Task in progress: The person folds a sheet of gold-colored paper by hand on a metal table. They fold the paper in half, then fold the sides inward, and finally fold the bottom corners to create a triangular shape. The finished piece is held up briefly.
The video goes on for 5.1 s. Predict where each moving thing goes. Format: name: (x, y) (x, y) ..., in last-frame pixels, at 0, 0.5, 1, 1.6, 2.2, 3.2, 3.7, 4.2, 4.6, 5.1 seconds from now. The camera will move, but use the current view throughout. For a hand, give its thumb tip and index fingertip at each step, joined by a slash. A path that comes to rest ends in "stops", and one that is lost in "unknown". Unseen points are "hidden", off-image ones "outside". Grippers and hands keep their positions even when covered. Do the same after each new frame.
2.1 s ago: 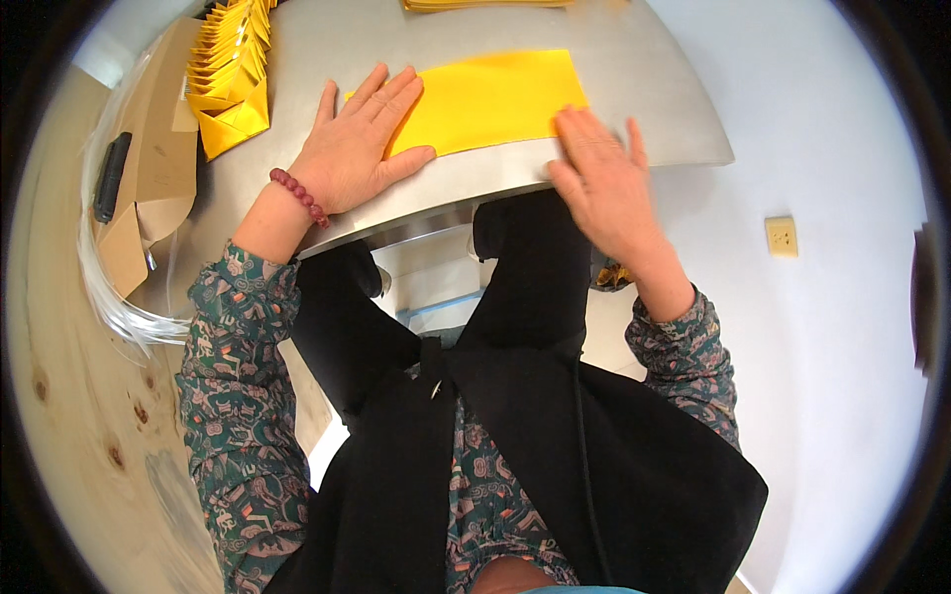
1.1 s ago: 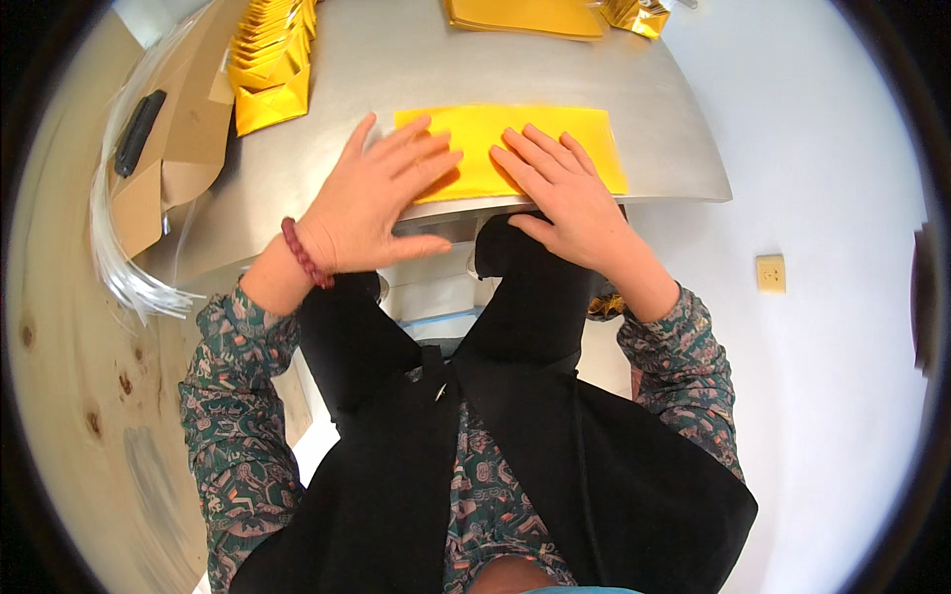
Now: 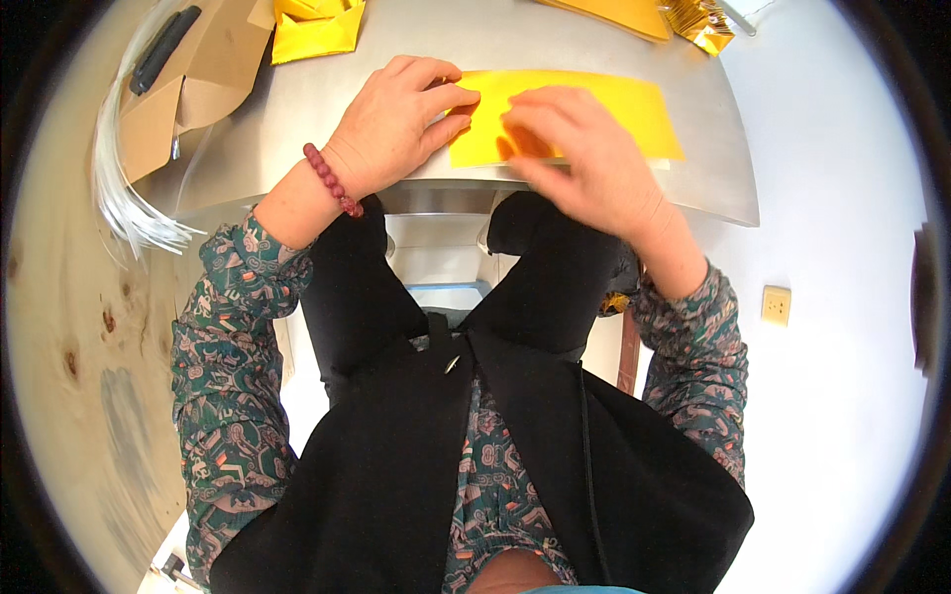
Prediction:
folded gold foil paper sheet: (562, 116) (542, 111) (545, 112) (523, 124) (539, 133) (568, 194) (580, 141) (552, 106) (553, 118) (547, 117)
left hand: (458, 120)/(466, 95) (450, 145)/(446, 103) (456, 141)/(467, 94) (452, 146)/(476, 105) (537, 123)/(555, 90) (622, 160)/(636, 105) (631, 96)/(631, 69) outside/(574, 5) outside/(560, 9) outside/(551, 7)
right hand: (526, 157)/(520, 116) (500, 184)/(494, 149) (498, 164)/(500, 121) (576, 106)/(581, 77) (619, 110)/(612, 82) (700, 220)/(707, 204) (697, 169)/(707, 141) (639, 36)/(636, 39) (653, 39)/(634, 41) (653, 40)/(635, 43)

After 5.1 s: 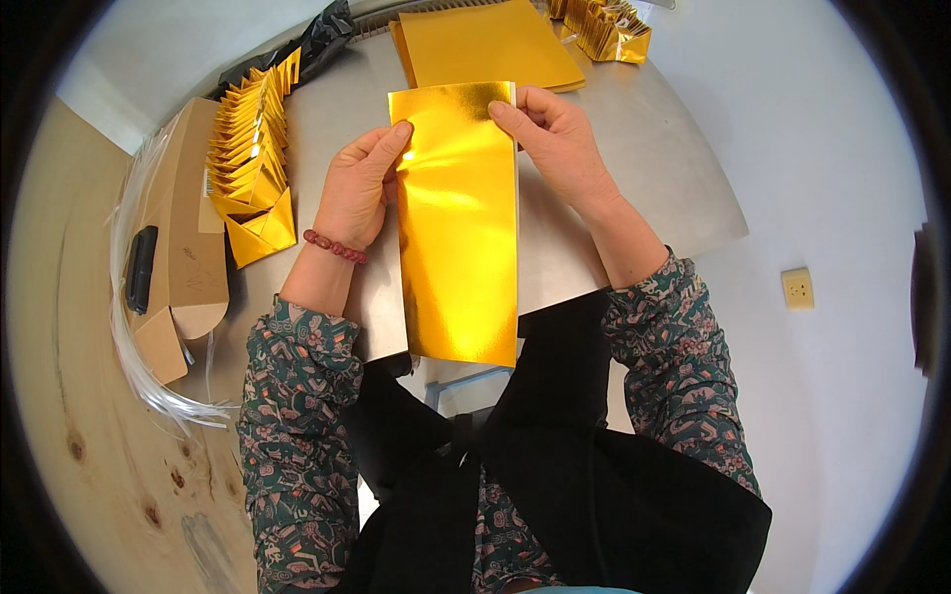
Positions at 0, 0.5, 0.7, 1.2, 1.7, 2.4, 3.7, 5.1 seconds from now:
folded gold foil paper sheet: (458, 220) (453, 220) (453, 219) (449, 219) (447, 224) (452, 233) (455, 233) (473, 274)
left hand: (400, 127)/(415, 131) (397, 123)/(411, 131) (397, 122)/(409, 130) (398, 124)/(409, 132) (405, 133)/(411, 147) (415, 150)/(397, 148) (435, 183)/(433, 147) (467, 249)/(496, 201)
right hand: (494, 107)/(487, 117) (492, 106)/(482, 115) (492, 104)/(484, 119) (490, 103)/(488, 125) (490, 115)/(495, 128) (486, 135)/(494, 134) (491, 162)/(490, 144) (542, 249)/(525, 215)

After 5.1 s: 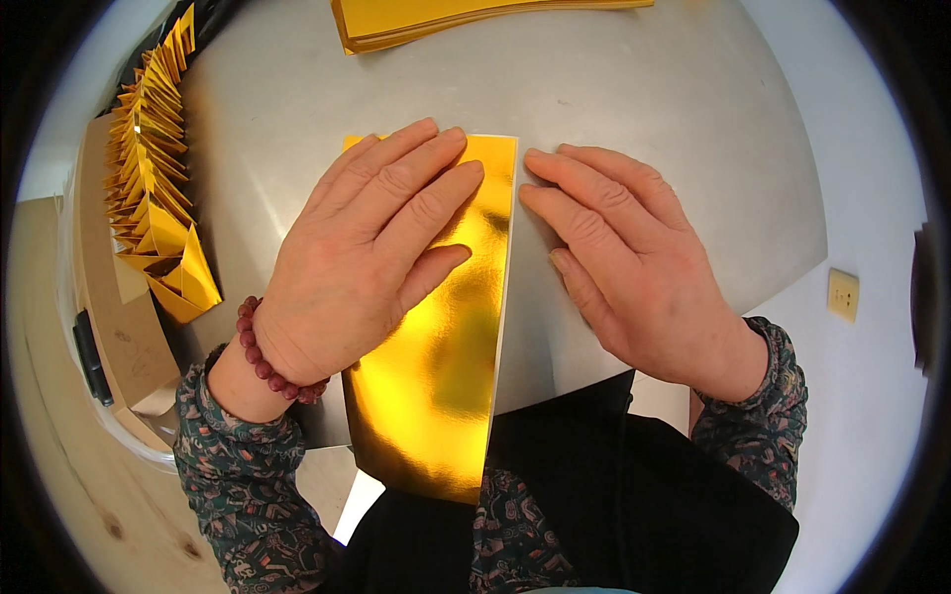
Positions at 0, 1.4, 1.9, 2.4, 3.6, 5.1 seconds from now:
folded gold foil paper sheet: (426, 309) (421, 279) (415, 274) (428, 287) (399, 268) (426, 228)
left hand: (433, 248)/(475, 166) (419, 191)/(451, 127) (429, 203)/(441, 118) (447, 239)/(491, 158) (225, 228)/(251, 166) (284, 185)/(301, 199)
right hand: (571, 252)/(535, 195) (579, 235)/(521, 202) (575, 237)/(527, 202) (557, 265)/(513, 215) (360, 183)/(390, 170) (353, 156)/(376, 144)

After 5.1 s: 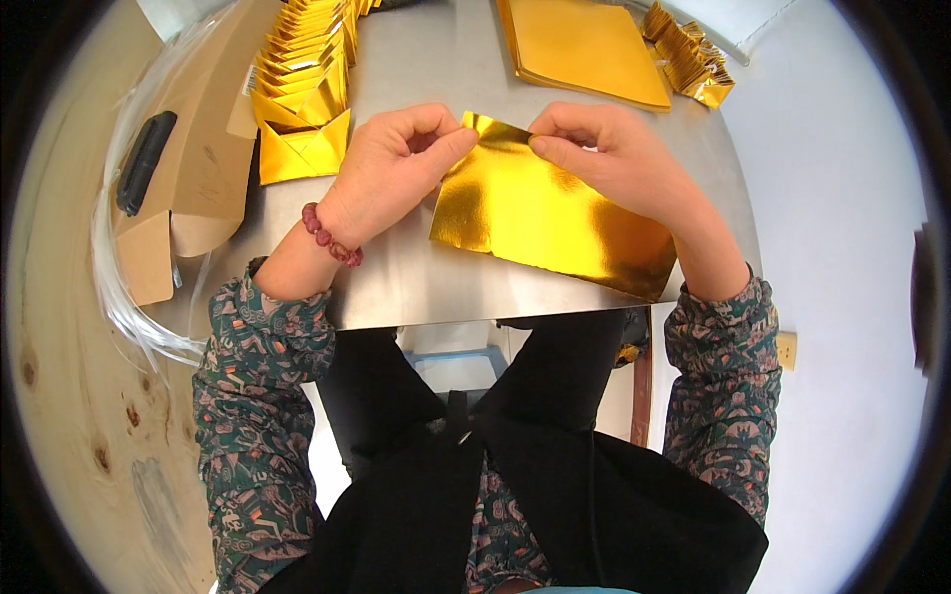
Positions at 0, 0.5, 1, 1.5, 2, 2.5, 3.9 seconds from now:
folded gold foil paper sheet: (557, 205) (558, 224) (577, 192) (541, 182) (547, 195) (546, 198) (550, 189)
left hand: (471, 140)/(462, 160) (463, 174)/(459, 158) (454, 180)/(475, 158) (450, 173)/(460, 154) (428, 179)/(468, 162) (443, 177)/(473, 161) (432, 222)/(467, 162)
right hand: (535, 146)/(536, 149) (514, 167)/(519, 166) (492, 210)/(487, 151) (588, 195)/(590, 149) (469, 241)/(465, 191) (453, 293)/(450, 228) (462, 295)/(459, 233)

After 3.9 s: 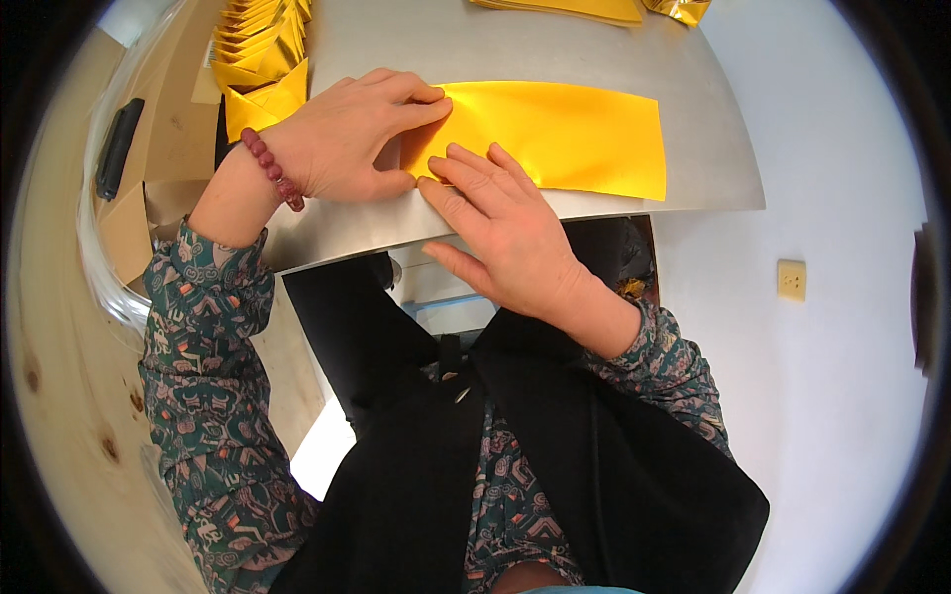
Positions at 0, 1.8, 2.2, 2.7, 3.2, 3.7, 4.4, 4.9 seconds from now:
folded gold foil paper sheet: (535, 137) (535, 130) (541, 129) (538, 130) (521, 121) (523, 118) (522, 119) (518, 113)
left hand: (399, 171)/(440, 103) (419, 158)/(444, 98) (417, 161)/(445, 98) (415, 158)/(445, 97) (418, 150)/(434, 94) (419, 173)/(440, 94) (408, 109)/(438, 90) (400, 107)/(432, 89)
right hand: (431, 252)/(428, 184) (487, 245)/(490, 161) (464, 253)/(471, 177) (613, 226)/(623, 172) (613, 194)/(622, 140) (548, 202)/(543, 147) (434, 210)/(413, 160) (430, 211)/(404, 167)

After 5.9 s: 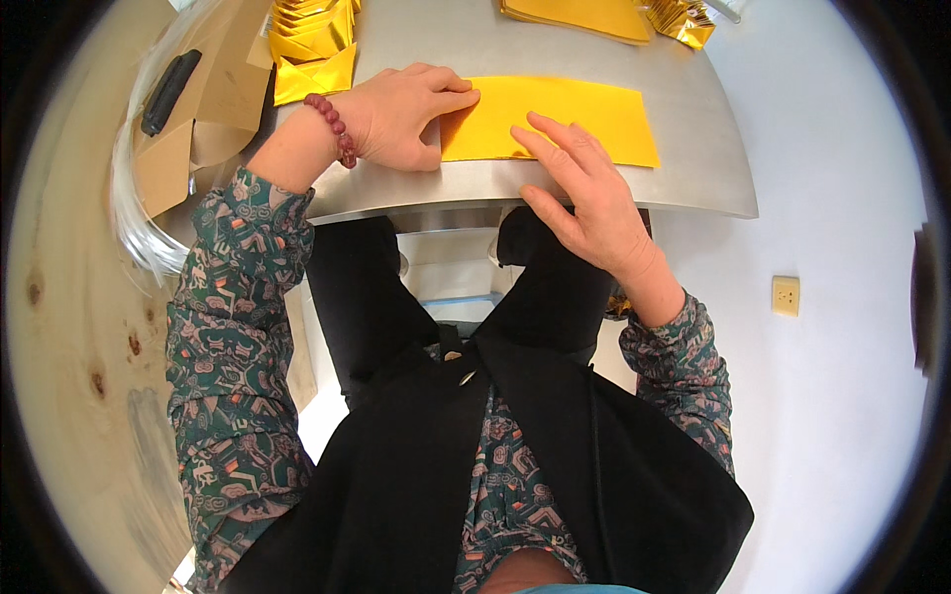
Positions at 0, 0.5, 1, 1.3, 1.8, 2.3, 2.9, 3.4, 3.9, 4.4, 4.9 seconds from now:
folded gold foil paper sheet: (547, 119) (533, 140) (512, 109) (517, 106) (537, 129) (542, 137) (546, 140) (525, 140) (528, 166) (531, 174) (521, 162)
left hand: (427, 147)/(469, 92) (426, 193)/(457, 131) (451, 118)/(459, 125) (430, 118)/(422, 73) (448, 153)/(463, 123) (452, 150)/(477, 112) (455, 151)/(486, 119) (434, 156)/(461, 120) (433, 179)/(453, 144) (455, 164)/(471, 134) (446, 143)/(467, 114)
right hand: (521, 199)/(522, 144) (548, 192)/(538, 165) (565, 73)/(541, 56) (509, 66)/(486, 61) (485, 162)/(485, 112) (478, 188)/(499, 124) (545, 207)/(573, 147) (542, 199)/(565, 145) (500, 169)/(516, 117) (574, 169)/(587, 132) (569, 167)/(584, 127)

